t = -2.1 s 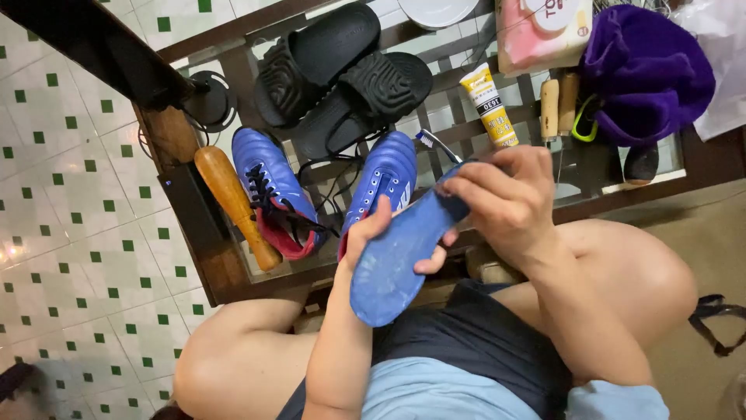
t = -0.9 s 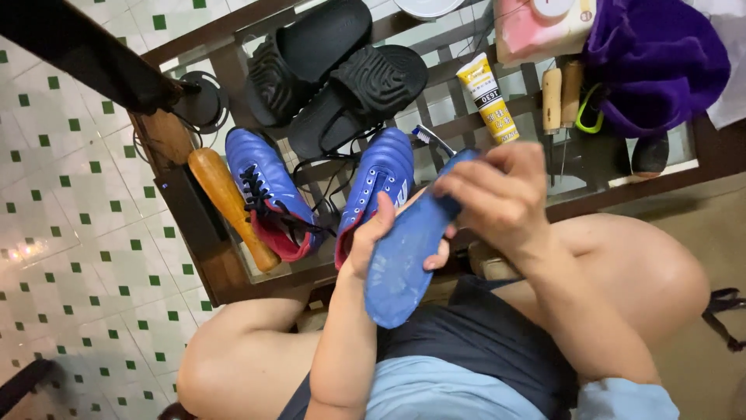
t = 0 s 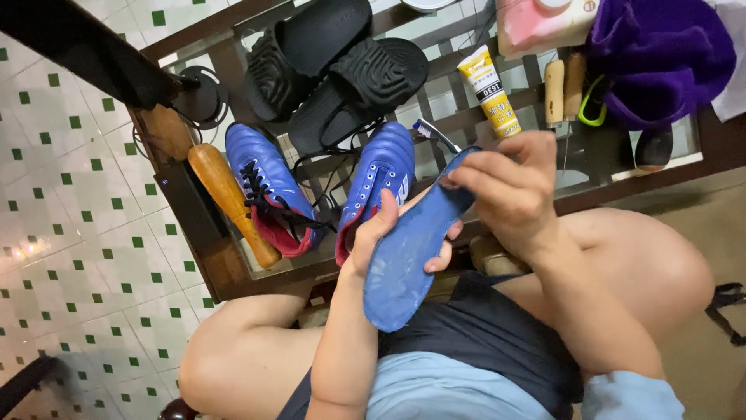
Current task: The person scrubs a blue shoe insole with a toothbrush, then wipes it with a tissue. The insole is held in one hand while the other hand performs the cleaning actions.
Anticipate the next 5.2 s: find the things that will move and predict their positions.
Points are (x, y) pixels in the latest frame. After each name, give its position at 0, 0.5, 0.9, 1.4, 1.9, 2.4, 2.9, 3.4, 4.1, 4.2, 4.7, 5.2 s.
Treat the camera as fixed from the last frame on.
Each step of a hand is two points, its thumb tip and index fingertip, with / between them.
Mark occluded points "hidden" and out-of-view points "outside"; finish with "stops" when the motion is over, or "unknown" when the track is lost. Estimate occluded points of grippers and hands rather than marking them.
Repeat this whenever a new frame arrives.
blue shoe insole: (416, 236) (423, 235) (432, 228) (431, 221) (435, 212) (436, 214) (434, 220) (432, 221) (428, 235) stops
brown sanding pad: (453, 181) (453, 184) (452, 186) (452, 188) (463, 190) (430, 221) (484, 172) (508, 161) hidden hidden hidden hidden
left hand: (381, 188)/(455, 185) (391, 188)/(460, 185) (397, 177)/(458, 180) (426, 168)/(461, 194) (438, 177)/(459, 184) (439, 179)/(451, 205) (441, 187)/(445, 232) (401, 209)/(465, 198) (411, 210)/(459, 198) (415, 210)/(462, 199) (418, 214)/(462, 201) (416, 218)/(464, 211)
right hand: (455, 199)/(435, 184) (432, 257)/(433, 205) (439, 246)/(436, 192) (438, 211)/(444, 186) (423, 221)/(421, 221) (425, 237)/(414, 223) (484, 169)/(468, 170) (524, 162)/(511, 148) (452, 243)/(455, 197) (472, 197)/(466, 176) (478, 197)/(460, 194) (447, 249)/(451, 205)

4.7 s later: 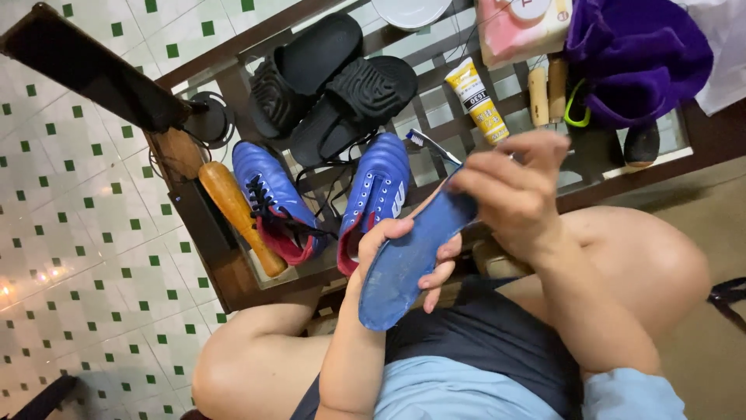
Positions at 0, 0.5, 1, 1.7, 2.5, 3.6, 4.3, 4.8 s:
brown sanding pad: hidden hidden hidden (447, 202) (414, 226) hidden (475, 165) (503, 151)
left hand: (407, 218)/(449, 203) (404, 222)/(452, 213) (409, 224)/(452, 204) (410, 209)/(452, 199) (382, 182)/(437, 195) (387, 182)/(457, 210) (398, 182)/(474, 200) (375, 181)/(440, 196)
right hand: (456, 197)/(443, 196) (431, 249)/(435, 207) (421, 264)/(426, 220) (426, 248)/(435, 203) (418, 249)/(419, 216) (434, 216)/(431, 200) (463, 159)/(465, 161) (514, 126)/(507, 120)

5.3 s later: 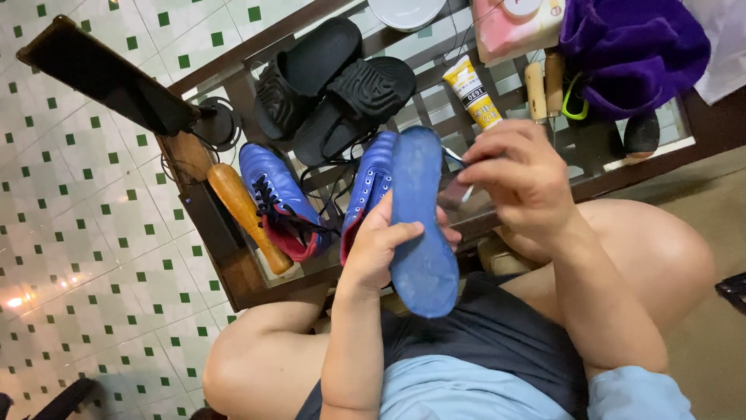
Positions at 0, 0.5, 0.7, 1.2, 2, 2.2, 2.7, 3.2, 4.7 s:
blue shoe insole: (420, 219) (399, 234) (396, 224) (397, 222) (400, 225) (399, 224) (406, 224) (413, 226) (412, 227)
brown sanding pad: (459, 190) (442, 193) (440, 186) hidden hidden hidden (413, 240) (445, 201) hidden
left hand: (422, 229)/(427, 197) (381, 207)/(430, 215) (384, 195)/(431, 214) (366, 193)/(412, 177) (390, 194)/(432, 174) (388, 192)/(434, 180) (395, 198)/(433, 183) (407, 187)/(453, 172) (400, 198)/(431, 177)
right hand: (474, 162)/(459, 175) (442, 177)/(439, 184) (437, 173)/(440, 175) (426, 244)/(420, 217) (417, 253)/(427, 218) (429, 223)/(437, 198) (406, 245)/(420, 224) (427, 198)/(438, 184) (433, 214)/(438, 201)

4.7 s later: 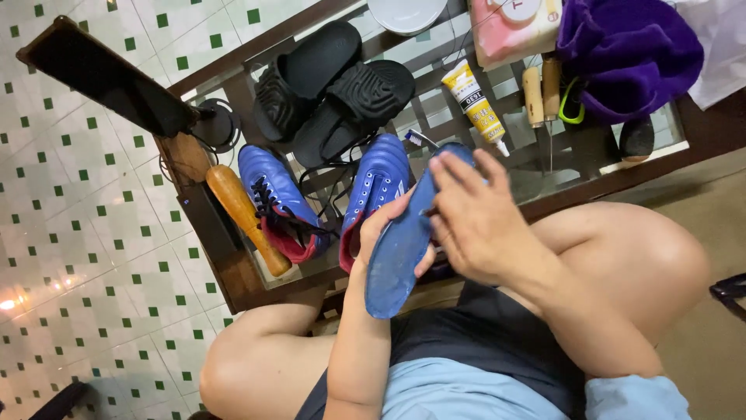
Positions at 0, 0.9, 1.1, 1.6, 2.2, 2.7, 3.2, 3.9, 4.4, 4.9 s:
blue shoe insole: (411, 230) (416, 241) (411, 245) (410, 253) (407, 256) (388, 252) (394, 256) (397, 252) (396, 255) (400, 260)
brown sanding pad: hidden (485, 159) (456, 187) hidden hidden (457, 173) (449, 176) (434, 195) hidden hidden
left hand: (400, 200)/(431, 180) (406, 209)/(453, 178) (407, 212)/(449, 184) (408, 218)/(445, 186) (397, 229)/(441, 194) (378, 220)/(422, 189) (386, 222)/(423, 184) (394, 218)/(431, 179) (392, 222)/(426, 183) (400, 223)/(436, 182)
right hand: (433, 216)/(438, 203) (470, 172)/(459, 180) (432, 222)/(441, 194) (461, 176)/(444, 187) (496, 156)/(475, 170) (474, 177)/(494, 171) (443, 191)/(447, 160) (448, 181)/(427, 189) (437, 166)/(431, 173) (433, 195)/(430, 190)

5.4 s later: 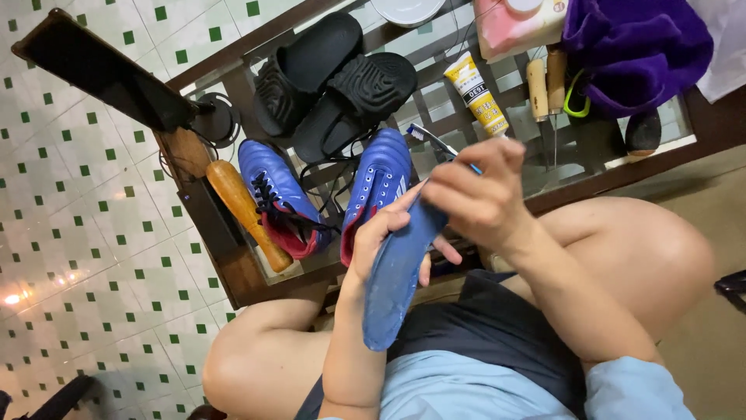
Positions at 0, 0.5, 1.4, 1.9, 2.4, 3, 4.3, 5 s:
blue shoe insole: (403, 254) (404, 252) (409, 256) (416, 253) (421, 253) (419, 250) (404, 246) (401, 245)
left hand: (403, 218)/(436, 177) (404, 221)/(436, 179) (408, 229)/(440, 184) (426, 237)/(436, 178) (431, 235)/(433, 174) (426, 229)/(430, 175) (403, 213)/(427, 178) (400, 217)/(437, 184)
right hand: (431, 234)/(429, 194) (432, 251)/(433, 195) (443, 242)/(440, 195) (453, 178)/(425, 186) (450, 195)/(423, 201) (460, 176)/(435, 181) (438, 173)/(420, 180) (432, 203)/(427, 196)

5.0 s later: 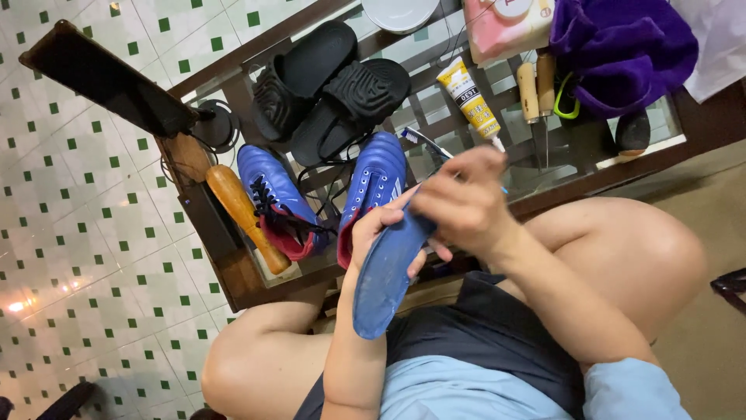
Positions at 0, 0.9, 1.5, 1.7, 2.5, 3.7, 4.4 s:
left hand: (396, 219)/(433, 186) (399, 222)/(434, 185) (399, 224)/(439, 192) (400, 227)/(439, 192) (401, 227)/(440, 189) (404, 228)/(440, 187) (398, 239)/(443, 196)
right hand: (424, 205)/(421, 198) (427, 230)/(423, 201) (423, 198)/(429, 193) (418, 262)/(419, 201) (436, 255)/(432, 201) (435, 251)/(429, 193) (455, 145)/(457, 160)

